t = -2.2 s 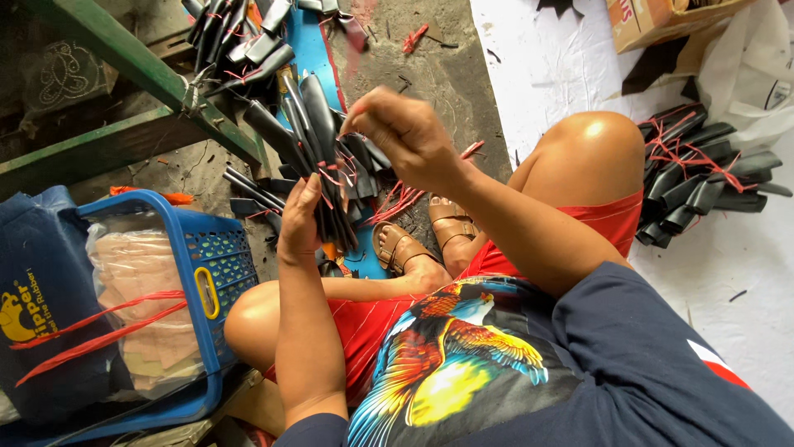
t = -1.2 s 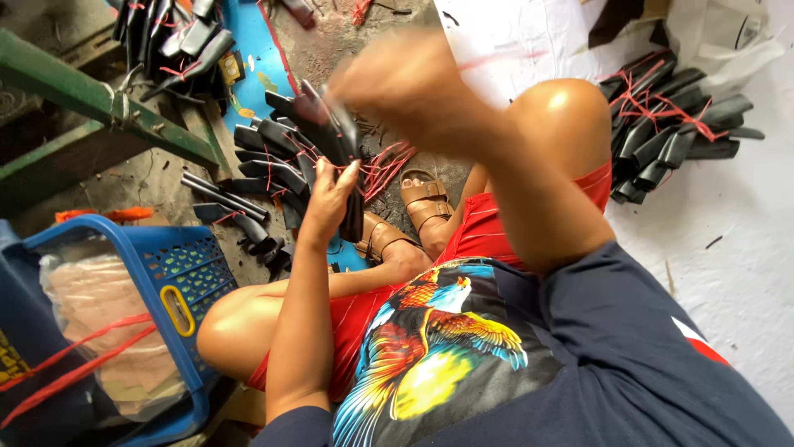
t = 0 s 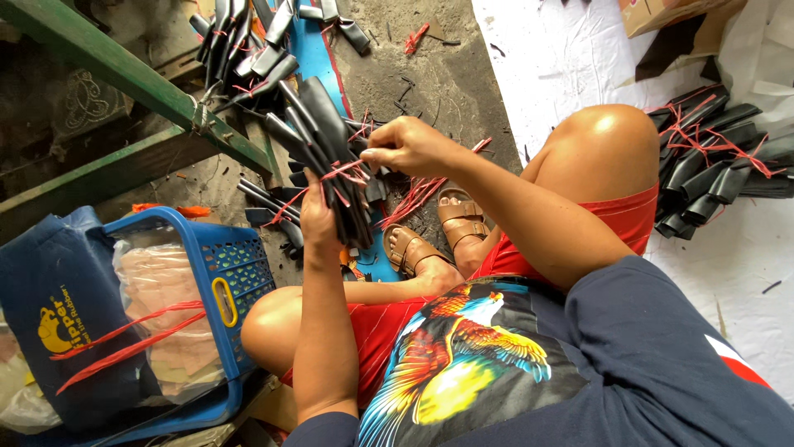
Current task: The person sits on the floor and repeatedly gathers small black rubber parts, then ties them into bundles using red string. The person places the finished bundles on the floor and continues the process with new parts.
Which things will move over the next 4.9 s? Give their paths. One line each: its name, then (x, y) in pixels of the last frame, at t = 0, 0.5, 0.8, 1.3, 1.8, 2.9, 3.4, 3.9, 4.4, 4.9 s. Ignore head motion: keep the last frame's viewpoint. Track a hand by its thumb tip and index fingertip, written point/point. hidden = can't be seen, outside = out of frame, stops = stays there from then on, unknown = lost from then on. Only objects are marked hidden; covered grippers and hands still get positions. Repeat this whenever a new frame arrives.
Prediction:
bundle of black rubber straps: (330, 168) (450, 199) (473, 156) (485, 175) (489, 192) (478, 200) (489, 221) (493, 219) (483, 208) (482, 199)
red tying string: (345, 170) (427, 196) (438, 224) (474, 191) (483, 199) (487, 207) (495, 215) (492, 213) (487, 208) (468, 226)
left hand: (309, 170)/(348, 190) (428, 229)/(416, 224) (437, 193)/(435, 197) (452, 163)/(441, 171) (481, 183)/(478, 188) (470, 201)/(463, 196) (482, 206)/(469, 209) (482, 214)/(477, 214) (449, 189)/(454, 188) (455, 194)/(449, 194)
right hand: (366, 157)/(372, 170) (409, 172)/(426, 161) (437, 193)/(447, 192) (493, 220)/(506, 210) (493, 167)/(497, 162) (511, 219)/(526, 218) (497, 178)/(482, 172) (499, 189)/(487, 196) (531, 225)/(528, 231) (490, 247)/(491, 247)

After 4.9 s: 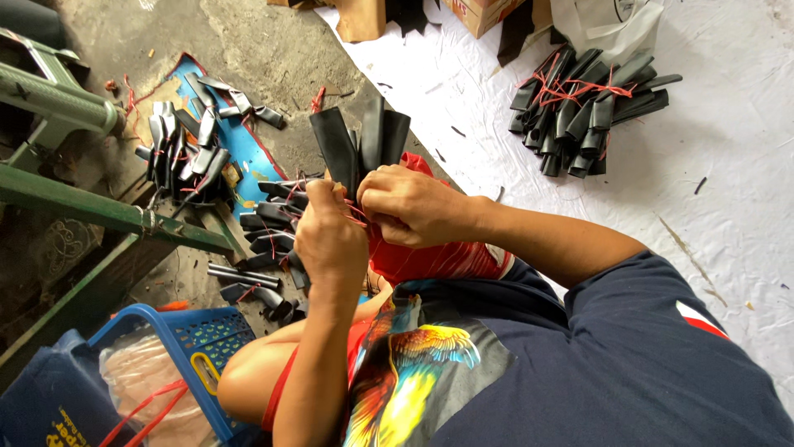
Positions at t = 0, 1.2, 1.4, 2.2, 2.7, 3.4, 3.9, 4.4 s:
bundle of black rubber straps: (355, 186) (372, 190) (371, 192) (399, 177) (410, 166) (416, 169) (410, 171) (408, 166)
red tying string: (354, 211) (354, 206) (351, 209) (379, 196) (408, 166) (408, 175) (411, 177) (400, 170)
left hand: (335, 190)/(335, 193) (315, 189)/(315, 197) (320, 192)/(331, 209) (374, 207)/(379, 207) (384, 183)/(394, 188) (400, 174)/(402, 181) (411, 176)/(411, 177) (408, 176)/(412, 188)
right hand: (374, 220)/(373, 219) (396, 221)/(392, 224) (396, 225)/(394, 221) (375, 187)/(380, 203) (414, 173)/(399, 167) (420, 175)/(417, 176) (413, 170)/(408, 169) (412, 183)/(411, 178)

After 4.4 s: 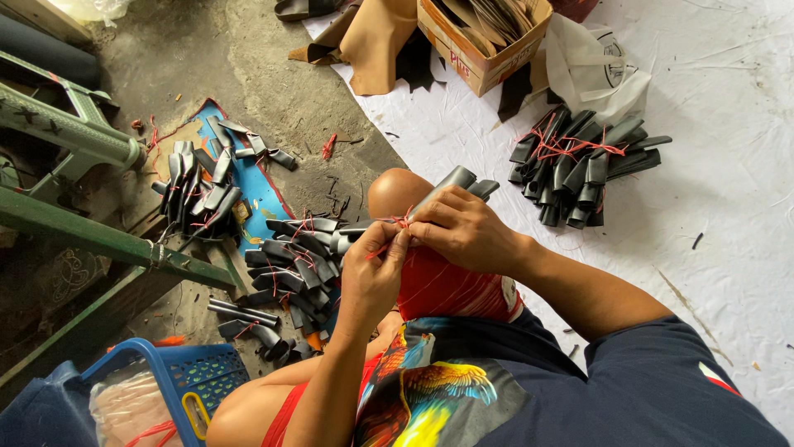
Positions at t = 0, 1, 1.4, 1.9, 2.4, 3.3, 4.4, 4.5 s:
bundle of black rubber straps: (407, 221) (402, 228) (403, 230) (433, 202) (449, 251) (563, 152) (576, 136) (576, 136)
red tying string: (399, 223) (402, 225) (412, 228) (439, 208) (448, 255) (559, 140) hidden hidden
left hand: (406, 230)/(410, 240) (360, 222)/(360, 233) (410, 274)/(382, 215) (438, 231)/(432, 211) (430, 232)/(449, 219) (306, 260)/(298, 248) (234, 269)/(230, 266) (236, 269)/(231, 265)
right hand: (410, 237)/(409, 232) (450, 232)/(451, 235) (447, 257)/(456, 242) (452, 247)/(438, 212) (510, 198)/(444, 240) (547, 176)/(580, 153) unknown

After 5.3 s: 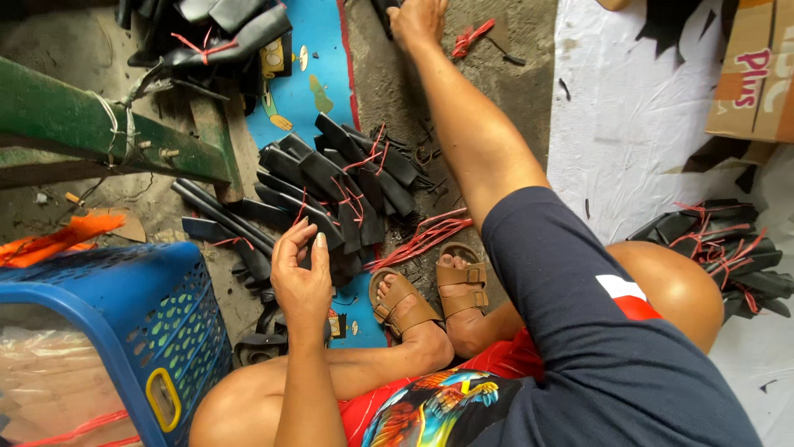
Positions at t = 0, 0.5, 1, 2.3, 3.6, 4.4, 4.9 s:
bunch of folded black rubber straps: hidden (271, 224) (132, 331) (233, 313) (212, 310) (216, 282) (234, 273)
small tied black rubber strap pack: (217, 50) (217, 50) (217, 50) (217, 50) (217, 50) (217, 50) (294, 70)
left hand: (319, 239)/(316, 229) (298, 246)/(282, 225) (142, 335)/(135, 313) (265, 316)/(242, 279) (246, 306)/(217, 297) (235, 264)/(269, 282) (262, 254)/(271, 262)

